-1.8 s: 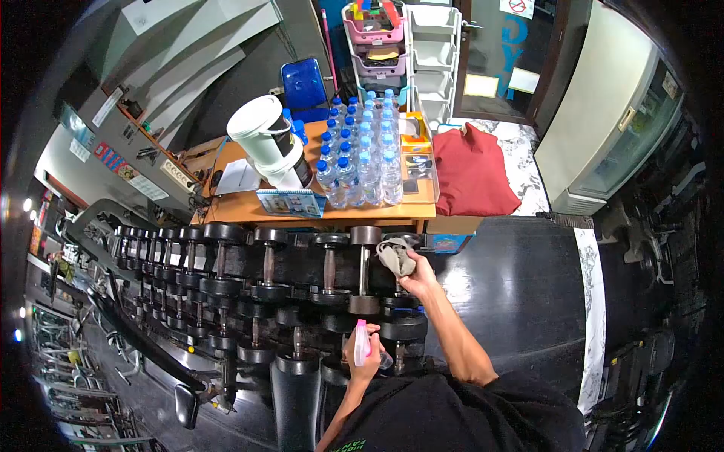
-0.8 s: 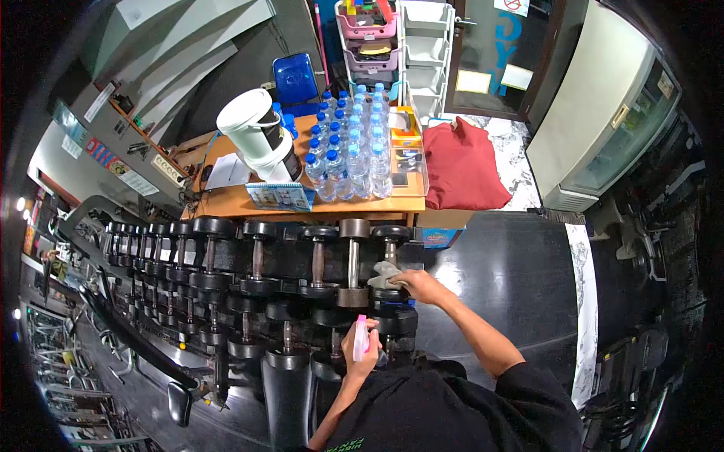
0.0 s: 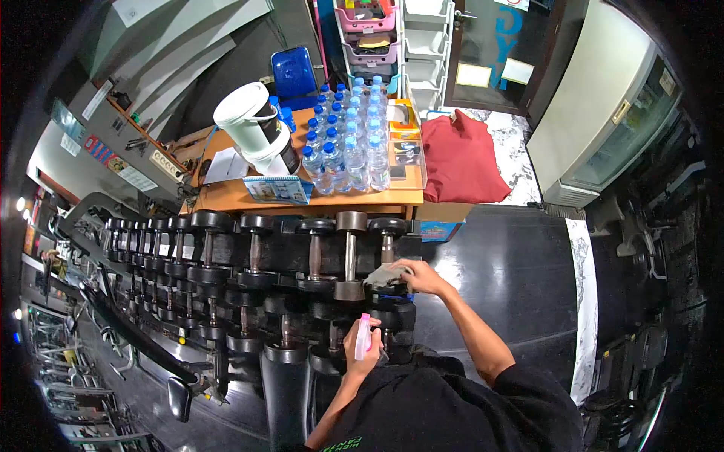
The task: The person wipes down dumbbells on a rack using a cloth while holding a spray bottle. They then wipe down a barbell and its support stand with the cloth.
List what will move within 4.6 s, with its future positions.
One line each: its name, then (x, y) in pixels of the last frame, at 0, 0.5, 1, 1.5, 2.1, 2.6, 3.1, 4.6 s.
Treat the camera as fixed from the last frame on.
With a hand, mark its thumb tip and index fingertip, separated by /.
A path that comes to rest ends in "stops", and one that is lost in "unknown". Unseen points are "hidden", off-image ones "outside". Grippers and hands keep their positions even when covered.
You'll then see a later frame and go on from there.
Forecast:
grey cleaning cloth: (385, 275) (377, 259) (355, 268) (371, 278) (367, 279) (378, 290) (369, 281) (374, 307)
spray bottle with pink nozzle: (364, 337) (362, 339) (358, 338) (347, 342) (358, 335) (342, 346) (356, 342) (348, 351)
left hand: (377, 326)/(375, 322) (376, 328)/(375, 324) (370, 326)/(367, 321) (358, 329)/(356, 326) (371, 325)/(369, 320) (354, 334)/(353, 331) (368, 331)/(367, 326) (361, 342)/(361, 338)
right hand: (403, 274)/(391, 264) (387, 269)/(375, 257) (362, 281)/(356, 268) (386, 285)/(378, 271) (374, 294)/(361, 280) (407, 307)/(387, 300) (384, 298)/(370, 288) (396, 296)/(383, 290)

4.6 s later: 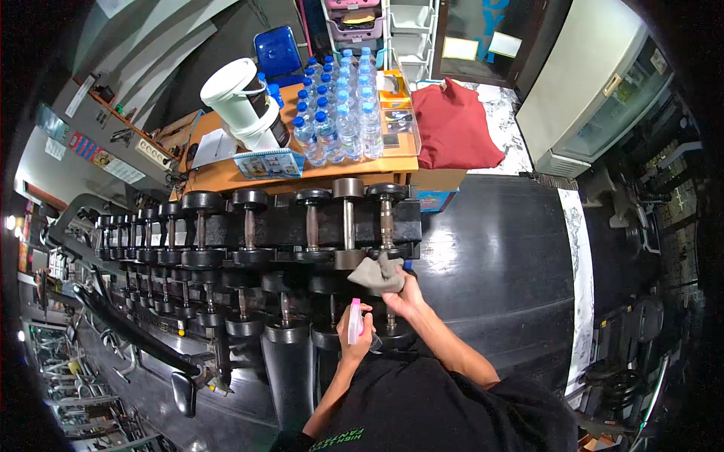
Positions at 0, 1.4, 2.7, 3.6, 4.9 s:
grey cleaning cloth: (377, 275) (364, 316) (445, 308) (381, 276) (374, 275)
spray bottle with pink nozzle: (355, 321) (310, 335) (374, 330) (371, 331) (369, 335)
left hand: (368, 310)/(367, 306) (324, 331)/(324, 324) (385, 325)/(383, 325) (382, 325)/(380, 323) (381, 331)/(379, 328)
right hand: (398, 261)/(385, 256) (385, 332)/(374, 310) (461, 309)/(452, 301) (363, 289)/(361, 282) (361, 296)/(362, 291)

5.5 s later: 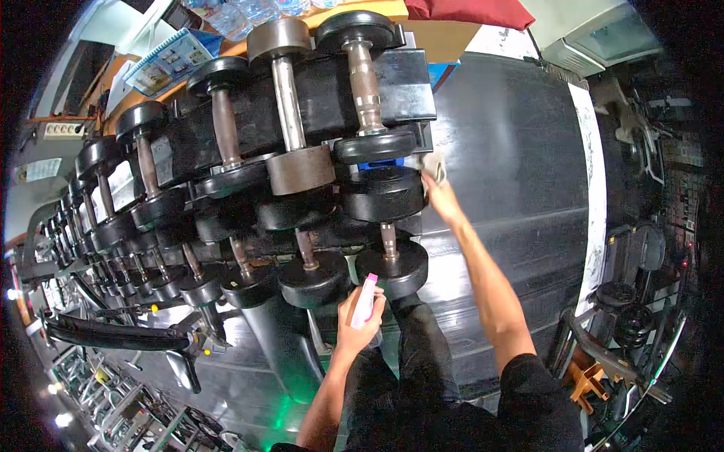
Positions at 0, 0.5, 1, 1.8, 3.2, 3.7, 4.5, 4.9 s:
grey cleaning cloth: (434, 167) (391, 171) (379, 174) hidden (419, 217) (348, 229) (465, 248) (474, 269)
spray bottle with pink nozzle: (365, 303) (368, 308) (360, 309) (359, 313) (337, 343) (324, 343) (346, 321) (373, 302)
left hand: (383, 295)/(381, 290) (383, 301)/(381, 295) (374, 302)/(372, 297) (372, 305)/(370, 300) (357, 338)/(355, 333) (343, 337)/(341, 332) (362, 317)/(360, 311) (385, 295)/(378, 293)
right hand: (422, 174)/(423, 161) (397, 172)/(396, 169) (387, 171)/(389, 166) (346, 174)/(355, 160) (423, 205)/(415, 195) (369, 220)/(362, 212) (481, 257)/(475, 235) (497, 266)/(487, 249)

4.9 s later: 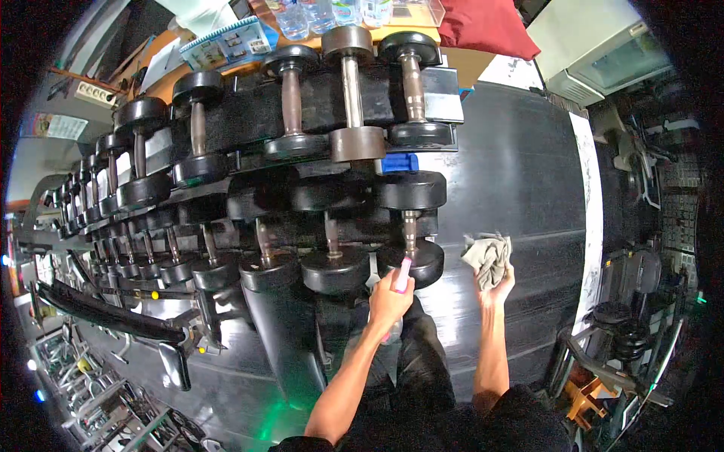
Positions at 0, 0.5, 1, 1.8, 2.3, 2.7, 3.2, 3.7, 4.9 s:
grey cleaning cloth: (488, 259) (401, 228) (413, 242) (410, 266) (423, 236) (367, 255) (408, 264) (418, 242) (463, 296)
spray bottle with pink nozzle: (399, 281) (406, 290) (385, 297) (383, 303) (380, 309) (379, 316) (384, 320) (400, 321) (392, 370)
left hand: (412, 274)/(404, 274) (416, 286)/(412, 286) (396, 292)/(394, 292) (392, 300)/(388, 298) (390, 308)/(386, 304) (392, 309)/(389, 304) (396, 313)/(393, 308) (411, 315)/(408, 310) (410, 378)/(393, 357)
right hand: (508, 256)/(499, 241) (405, 242)/(406, 229) (420, 243)/(418, 239) (430, 259)/(428, 250) (424, 242)/(430, 241) (382, 257)/(381, 251) (427, 260)/(418, 248) (433, 243)/(427, 236) (480, 289)/(468, 281)

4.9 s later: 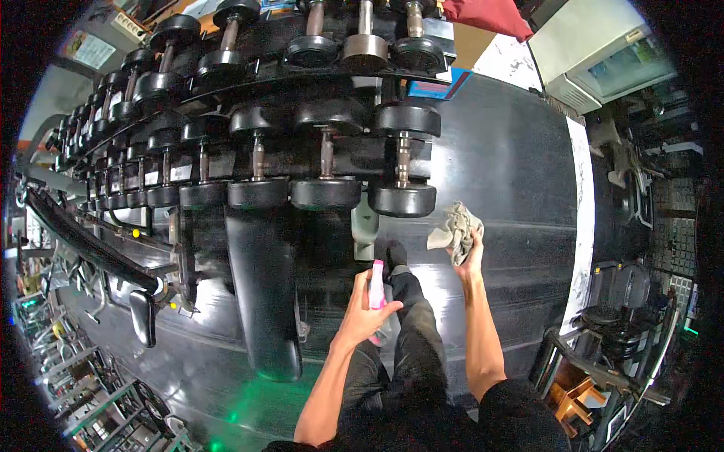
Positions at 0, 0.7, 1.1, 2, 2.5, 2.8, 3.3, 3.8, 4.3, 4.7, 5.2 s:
grey cleaning cloth: (456, 233) (474, 228) (462, 194) (396, 203) (437, 187) (438, 192) (369, 195) (426, 206) (410, 222) (418, 228) (398, 222)
spray bottle with pink nozzle: (377, 288) (400, 257) (399, 261) (398, 282) (389, 291) (392, 299) (404, 299) (409, 299) (397, 312) (389, 312) (383, 310)
left hand: (398, 299)/(380, 272) (416, 249)/(407, 252) (411, 255)/(406, 256) (410, 275)/(408, 273) (400, 283)/(399, 281) (403, 293)/(402, 291) (415, 293)/(414, 291) (420, 294)/(418, 290) (408, 307)/(407, 304) (401, 307)/(400, 303) (394, 303)/(394, 300)
right hand: (473, 226)/(461, 218) (502, 222)/(483, 212) (447, 213)/(446, 202) (418, 218)/(401, 206) (436, 194)/(426, 190) (428, 203)/(427, 192) (371, 215)/(364, 203) (423, 208)/(436, 191) (420, 208)/(413, 202) (431, 222)/(424, 216) (409, 207)/(403, 202)

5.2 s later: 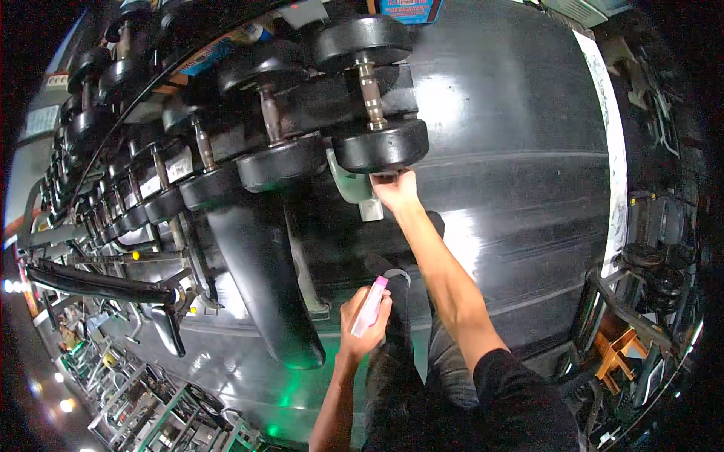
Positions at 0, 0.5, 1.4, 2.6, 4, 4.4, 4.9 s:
grey cleaning cloth: (387, 175) (370, 176) (337, 179) (442, 266) (335, 179) (382, 197) (364, 185)
spray bottle with pink nozzle: (370, 307) (359, 309) (351, 317) (333, 287) (353, 295) (343, 297) (340, 299)
left hand: (385, 296)/(384, 291) (375, 296)/(373, 291) (365, 305)/(363, 301) (341, 275)/(341, 275) (362, 286)/(360, 285) (353, 290)/(351, 287) (351, 290)/(350, 288)
right hand: (397, 153)/(388, 148) (390, 153)/(379, 146) (366, 164)/(354, 156) (461, 263)/(444, 254) (352, 201)/(336, 183) (383, 198)/(393, 183) (364, 216)/(358, 193)

